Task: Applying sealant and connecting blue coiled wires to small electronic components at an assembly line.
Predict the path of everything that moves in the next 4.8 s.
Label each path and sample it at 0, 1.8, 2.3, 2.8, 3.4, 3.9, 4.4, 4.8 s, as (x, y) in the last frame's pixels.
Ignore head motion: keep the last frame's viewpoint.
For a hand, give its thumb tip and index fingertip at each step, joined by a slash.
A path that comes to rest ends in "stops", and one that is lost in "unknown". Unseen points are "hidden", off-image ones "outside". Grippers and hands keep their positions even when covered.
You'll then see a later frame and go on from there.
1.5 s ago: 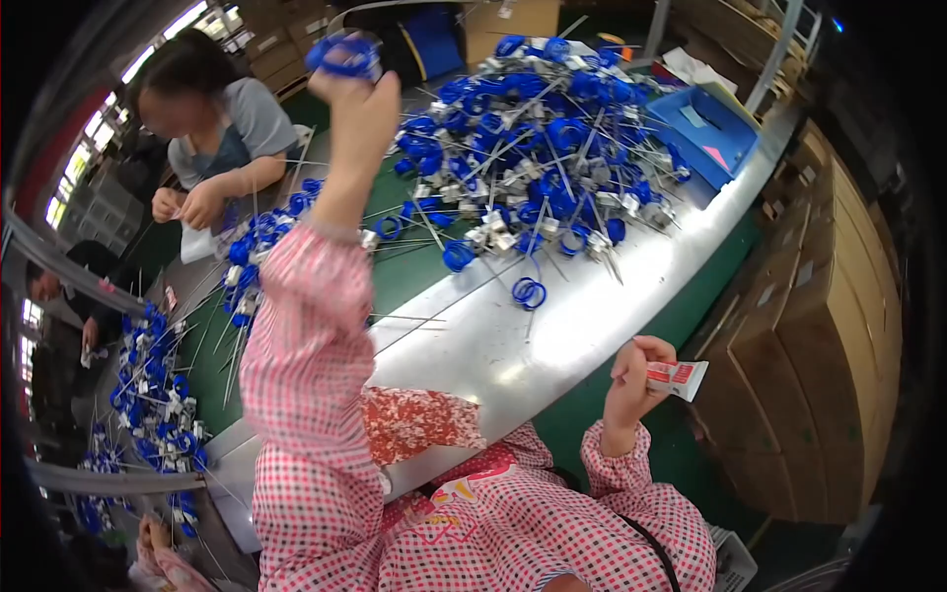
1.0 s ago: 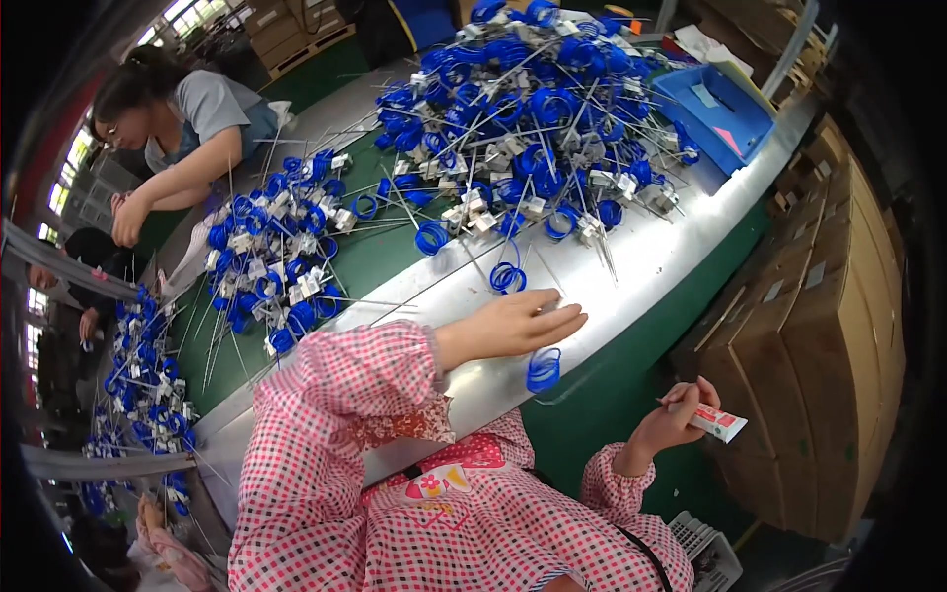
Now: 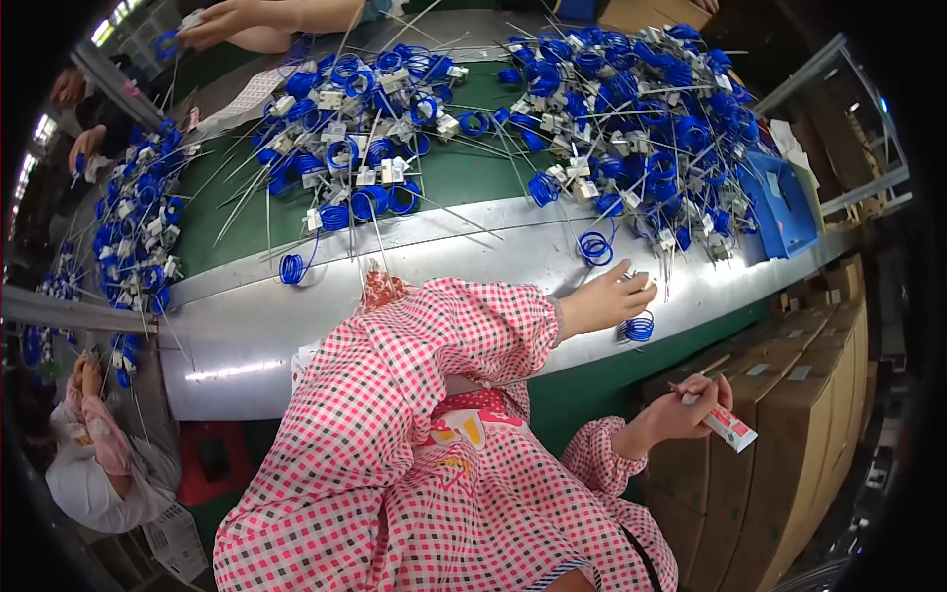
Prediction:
red and white sealant tube: (721, 420) (561, 284) (587, 290) (570, 275) (501, 313) (483, 381) (440, 359) (442, 362)
white cloth with red stains: (303, 364) (303, 364) (303, 364) (254, 352) (248, 340) stops
white thermostat with blue coil: (636, 308) hidden hidden hidden (462, 262) stops
white thermostat with blue coil: hidden (215, 235) (194, 361) (217, 374) (340, 383) (384, 409) stops
left hand: (629, 303)/(643, 295) (209, 252)/(217, 208) (188, 363)/(185, 324) (215, 356)/(205, 343) (385, 398)/(367, 331) (434, 410)/(407, 339) (429, 404)/(404, 335) (432, 408)/(425, 346)
right hand: (716, 383)/(723, 378) (567, 263)/(543, 262) (599, 263)/(574, 264) (580, 249)/(557, 254) (523, 303)/(494, 292) (540, 381)/(462, 331) (474, 370)/(413, 337) (476, 365)/(421, 342)

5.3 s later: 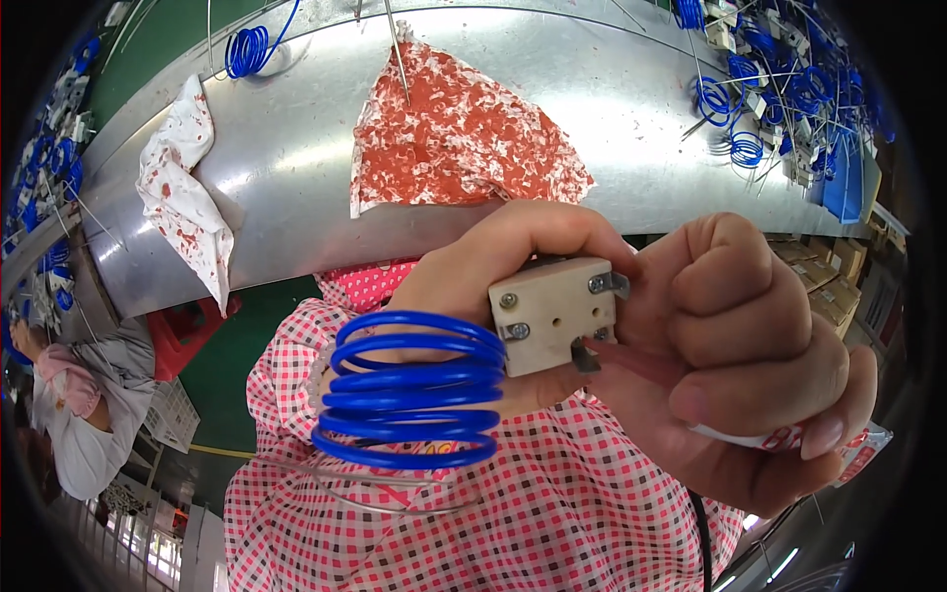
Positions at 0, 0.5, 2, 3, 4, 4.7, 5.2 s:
red and white sealant tube: (769, 434) (776, 430) (720, 475) (734, 464) (759, 384) (841, 369) (812, 365)
white thermostat with blue coil: (506, 343) (515, 341) (499, 367) (503, 388) (495, 361) (598, 19) (721, 14)
left hand: (589, 376)/(611, 238) (593, 359)/(617, 236) (600, 366)/(605, 292) (596, 411)/(593, 305) (559, 392)/(595, 250) (669, 79)/(645, 13) (702, 37)/(718, 29)
right hand: (807, 498)/(789, 449) (813, 475)/(795, 427) (721, 560)/(712, 511) (730, 551)/(732, 513) (784, 525)/(774, 455) (846, 380)/(862, 342) (832, 357)/(832, 334)

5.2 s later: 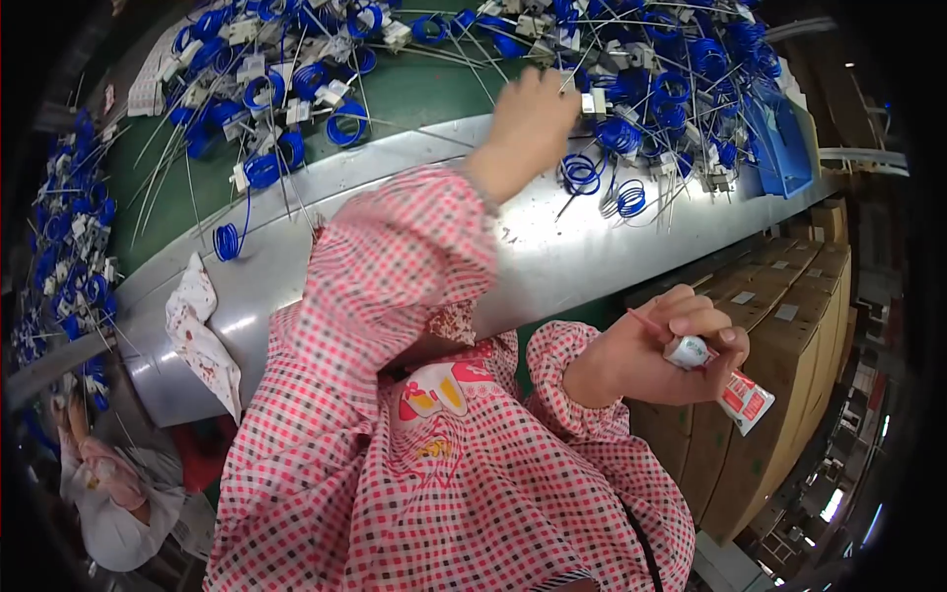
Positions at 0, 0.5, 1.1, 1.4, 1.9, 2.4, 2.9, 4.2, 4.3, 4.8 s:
red and white sealant tube: (713, 373) (682, 334) (674, 326) (662, 331) (640, 352) (648, 326) (623, 332) (462, 411) (469, 414) (486, 469)
white thermostat with blue coil: (339, 105) (345, 126) (305, 157) (322, 241) (345, 296) (201, 264) (317, 339) (366, 380) (366, 381) (374, 396)
left hand: (550, 116)/(563, 98) (358, 104)/(357, 72) (321, 143)/(312, 132) (300, 275)/(324, 221) (412, 347)/(359, 262) (196, 291)/(172, 250) (339, 253)/(384, 287) (360, 255)/(435, 343) (360, 255)/(435, 342) (374, 252)/(447, 362)
right hand: (740, 353)/(725, 332) (705, 306)/(681, 287) (697, 298)/(671, 280) (695, 307)/(666, 280) (690, 342)/(654, 312) (688, 308)/(653, 277) (666, 298)/(628, 275) (531, 460)/(427, 384) (536, 462)/(436, 392) (525, 522)/(483, 475)

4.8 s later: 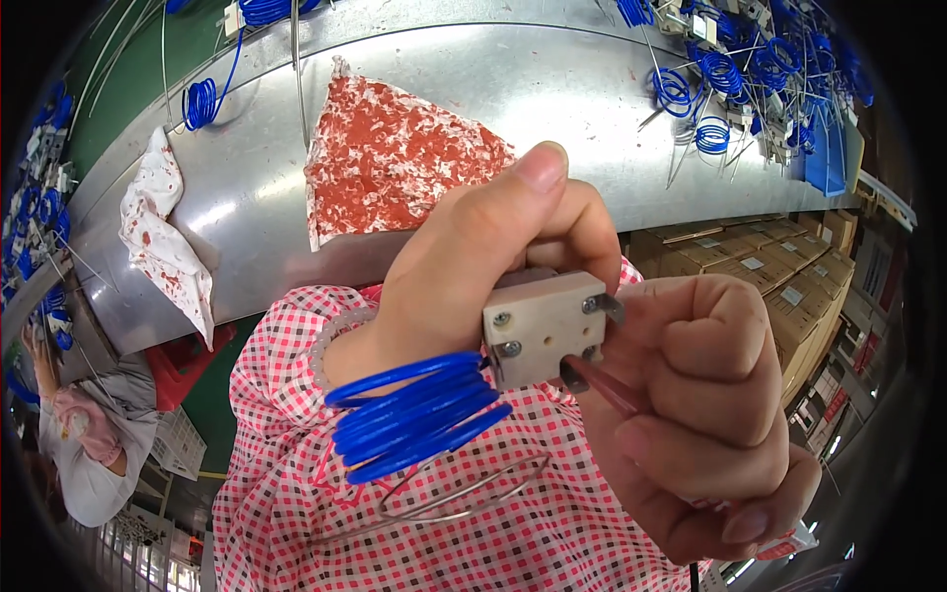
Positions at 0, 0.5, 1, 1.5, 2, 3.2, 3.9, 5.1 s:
red and white sealant tube: (710, 488) (725, 480) (725, 468) (738, 448) (747, 422) (761, 394) (753, 437) (817, 366)
white thermostat with blue coil: (500, 358) (499, 366) (489, 377) (485, 378) (482, 358) (477, 335) (475, 351) (428, 27)
left hand: (532, 83)/(599, 296) (551, 116)/(596, 309) (564, 147)/(589, 327) (570, 173)/(586, 335) (547, 169)/(586, 295) (531, 140)/(586, 286) (548, 175)/(585, 288) outside
right hand: (751, 549)/(761, 515) (762, 538)/(760, 526) (731, 559)/(734, 530) (738, 541)/(744, 512) (761, 487)/(761, 454) (789, 489)/(761, 427) (743, 569)/(733, 487) (833, 387)/(851, 332)

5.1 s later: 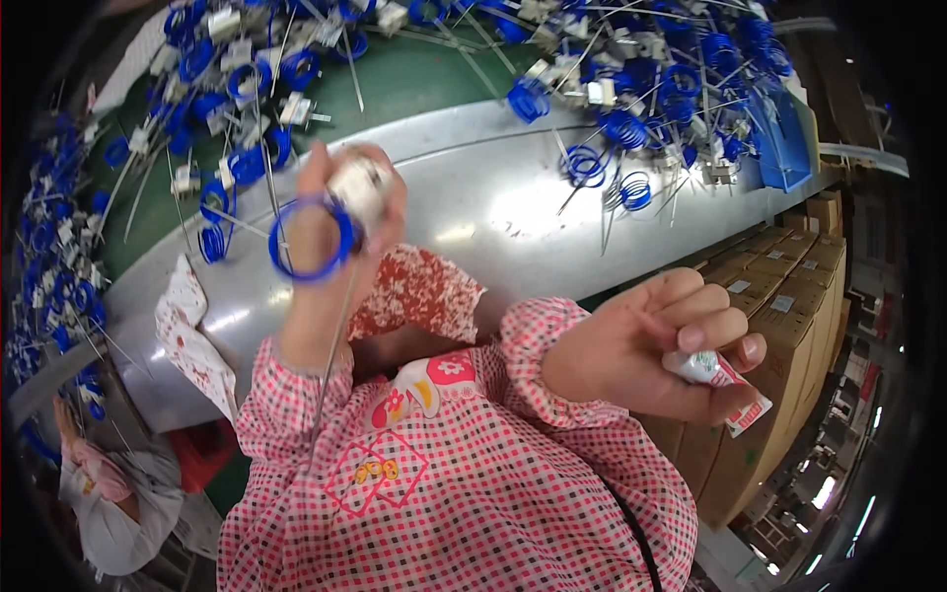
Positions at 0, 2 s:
left hand: (316, 142)/(385, 162) (341, 195)/(312, 125)
right hand: (754, 394)/(747, 338) (748, 348)/(731, 326)

